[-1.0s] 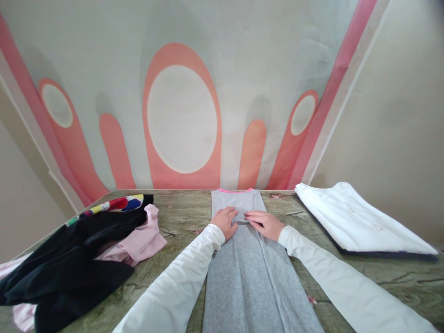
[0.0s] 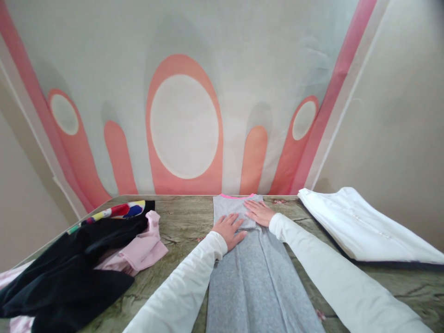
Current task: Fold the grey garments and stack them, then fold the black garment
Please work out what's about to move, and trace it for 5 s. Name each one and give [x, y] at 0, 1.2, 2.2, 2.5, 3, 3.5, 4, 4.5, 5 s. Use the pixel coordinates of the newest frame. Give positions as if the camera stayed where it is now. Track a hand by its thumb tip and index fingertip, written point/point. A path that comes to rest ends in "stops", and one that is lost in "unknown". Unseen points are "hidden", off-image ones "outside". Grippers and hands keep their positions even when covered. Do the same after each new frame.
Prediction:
left hand: [246, 234]/[245, 221] [231, 208]/[228, 200] unknown
right hand: [247, 213]/[244, 205] [252, 222]/[248, 210] [261, 202]/[261, 196] [265, 199]/[260, 192] [270, 205]/[266, 200] [268, 206]/[266, 203] [272, 207]/[269, 203] [268, 217]/[266, 208] [268, 215]/[271, 205]

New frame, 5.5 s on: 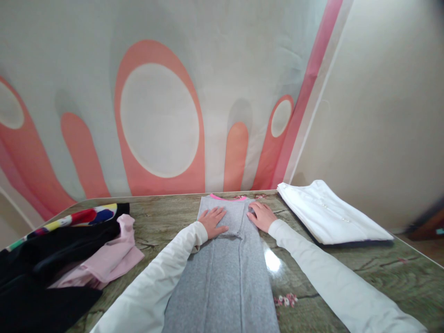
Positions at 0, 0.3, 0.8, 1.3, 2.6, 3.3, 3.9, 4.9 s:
right hand: [249, 214]/[248, 208] [251, 212]/[250, 205] [247, 222]/[247, 209] [241, 224]/[239, 211] unknown

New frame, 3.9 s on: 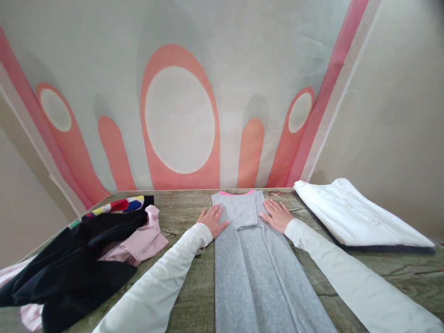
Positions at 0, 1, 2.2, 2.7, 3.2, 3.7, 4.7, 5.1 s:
left hand: [229, 222]/[224, 208] [238, 220]/[239, 208] [230, 225]/[226, 209] [229, 223]/[225, 208] [229, 222]/[225, 208] [233, 250]/[234, 229] outside [238, 329]/[257, 309]
right hand: [262, 213]/[264, 202] [258, 215]/[255, 204] [262, 219]/[266, 206] [263, 227]/[261, 212] [264, 243]/[258, 226] [274, 262]/[264, 238] outside/[308, 322] [314, 289]/[299, 284]

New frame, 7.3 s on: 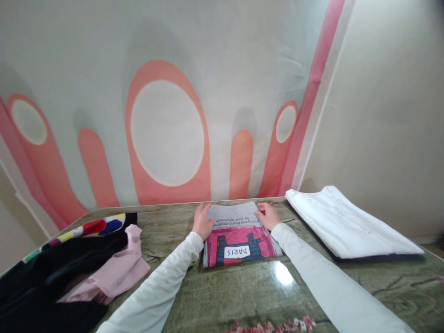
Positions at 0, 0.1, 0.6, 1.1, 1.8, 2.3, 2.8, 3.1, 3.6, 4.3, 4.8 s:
grey T-shirt with pink collar: [238, 236] [239, 236] [238, 235] [239, 236] [239, 231] [243, 287] [244, 270] [250, 266] [255, 260] [249, 261] [250, 262]
left hand: [213, 220]/[214, 206] [222, 225]/[223, 212] [269, 286]/[263, 249] [224, 234]/[219, 218] [219, 204]/[214, 193] [232, 274]/[254, 249] [204, 221]/[207, 213] [195, 223]/[194, 220] [189, 227]/[186, 228] stops
right hand: [257, 212]/[258, 206] [257, 212]/[258, 206] [258, 214]/[259, 208] [256, 216]/[257, 209] [256, 205]/[254, 196] outside/[319, 308] [254, 273]/[254, 244] [252, 253]/[244, 230] [240, 229]/[239, 223] [225, 217]/[232, 215] [226, 218]/[230, 214]

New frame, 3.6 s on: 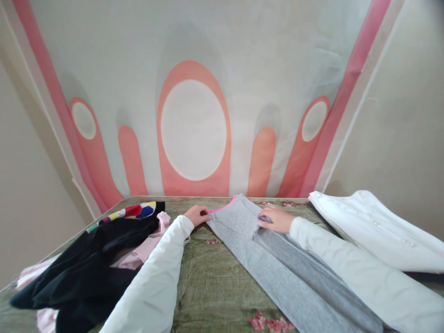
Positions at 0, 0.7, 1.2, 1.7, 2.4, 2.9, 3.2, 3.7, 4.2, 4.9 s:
left hand: [211, 218]/[208, 218] [212, 219]/[210, 219] [212, 221]/[210, 220] [212, 214]/[212, 213] [211, 215]/[213, 211] [213, 212]/[213, 211] [212, 213]/[212, 211] [232, 230]/[224, 216] [228, 226]/[223, 210] [237, 231]/[232, 216]
right hand: [260, 224]/[259, 219] [245, 212]/[251, 211] [246, 213]/[249, 210] [247, 204]/[245, 200] [252, 209]/[248, 204] [254, 208]/[250, 204] [253, 210]/[251, 206] [254, 211]/[252, 207] [269, 250]/[262, 240] [277, 260]/[271, 257]

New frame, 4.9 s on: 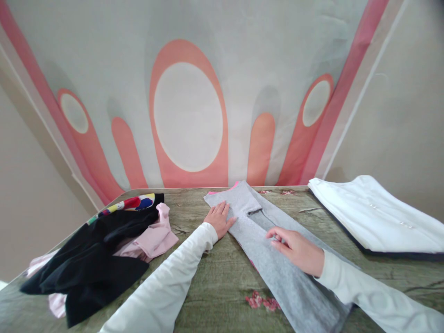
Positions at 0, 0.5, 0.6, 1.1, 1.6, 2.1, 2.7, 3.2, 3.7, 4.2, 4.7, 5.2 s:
grey T-shirt with pink collar: [271, 248] [270, 247] [270, 247] [273, 240] [268, 251] [270, 258] [269, 254] [267, 251] stops
left hand: [235, 219]/[229, 205] [246, 238]/[239, 218] [246, 238]/[238, 217] [229, 217]/[219, 203] [224, 206]/[219, 196] [238, 205]/[235, 195] unknown
right hand: [273, 244]/[267, 242] [279, 257]/[269, 247] [281, 257]/[271, 248] [268, 305]/[254, 264] [257, 329]/[241, 303] unknown

